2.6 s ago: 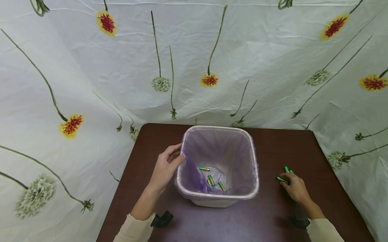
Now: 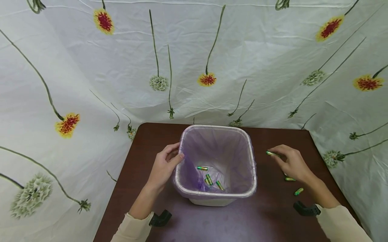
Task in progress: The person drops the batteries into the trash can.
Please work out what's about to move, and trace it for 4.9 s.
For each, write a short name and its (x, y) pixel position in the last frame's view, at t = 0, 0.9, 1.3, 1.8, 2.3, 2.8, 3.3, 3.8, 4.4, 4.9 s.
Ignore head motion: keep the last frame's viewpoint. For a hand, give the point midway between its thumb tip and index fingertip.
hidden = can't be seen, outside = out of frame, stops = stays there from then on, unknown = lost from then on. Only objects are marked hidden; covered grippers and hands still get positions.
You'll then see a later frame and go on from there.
green and gold battery: (271, 154) (254, 139) (235, 136) (221, 177) stops
right hand: (261, 154) (243, 141) (225, 138) (221, 136) (232, 138) (246, 140) (262, 141) (275, 146) (285, 159) (288, 181)

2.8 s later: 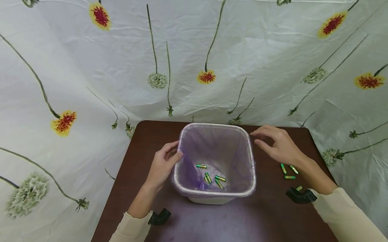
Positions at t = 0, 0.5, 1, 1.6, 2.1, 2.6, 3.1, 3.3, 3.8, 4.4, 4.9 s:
green and gold battery: (299, 189) (299, 189) (299, 189) (299, 189) (299, 189) (297, 190) (298, 188) (297, 188) (301, 186) (301, 180) (296, 167)
right hand: (245, 139) (261, 140) (274, 145) (284, 158) (287, 180) (286, 190) (288, 188) (287, 187) (289, 184) (289, 177) (283, 165)

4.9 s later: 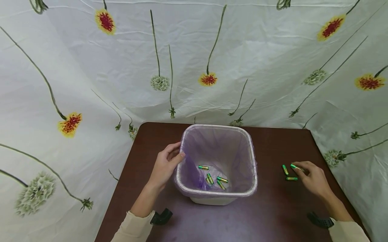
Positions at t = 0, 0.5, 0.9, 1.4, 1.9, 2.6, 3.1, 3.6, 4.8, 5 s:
green and gold battery: (297, 167) (288, 156) (278, 145) (258, 136) (238, 135) (201, 177) stops
right hand: (284, 166) (275, 155) (265, 145) (245, 137) (227, 137) (223, 132) (230, 132) (241, 133) (272, 136) (278, 139)

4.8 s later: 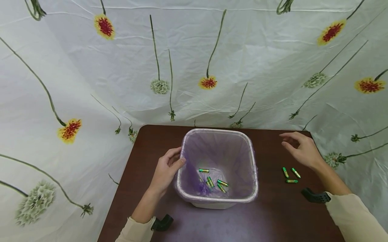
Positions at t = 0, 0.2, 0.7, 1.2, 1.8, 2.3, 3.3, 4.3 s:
green and gold battery: (292, 181) (292, 181) (292, 181) (292, 181) (293, 182) (293, 185) (281, 158) (262, 138)
right hand: (272, 139) (278, 142) (286, 155) (287, 176) (283, 182) (284, 182) (271, 157) (251, 138)

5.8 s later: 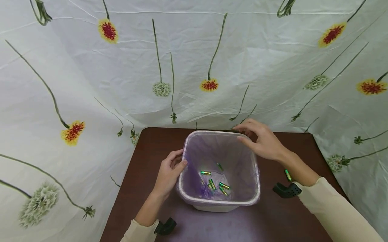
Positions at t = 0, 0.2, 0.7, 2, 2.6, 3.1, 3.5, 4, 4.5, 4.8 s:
right hand: (228, 135) (231, 135) (237, 136) (263, 138) (274, 143) (281, 150) (285, 152) (290, 157) (292, 160) (292, 164)

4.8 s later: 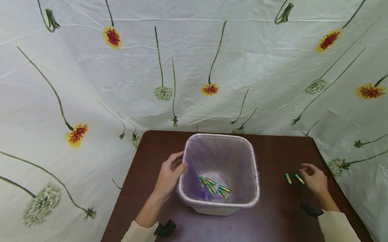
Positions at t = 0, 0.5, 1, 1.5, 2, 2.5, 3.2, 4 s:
green and gold battery: (299, 179) (299, 179) (301, 179) (303, 178) (303, 174) (299, 168) (291, 156) (277, 144)
right hand: (292, 168) (294, 175) (292, 178) (295, 176) (294, 172) (289, 166) (281, 155) (268, 144)

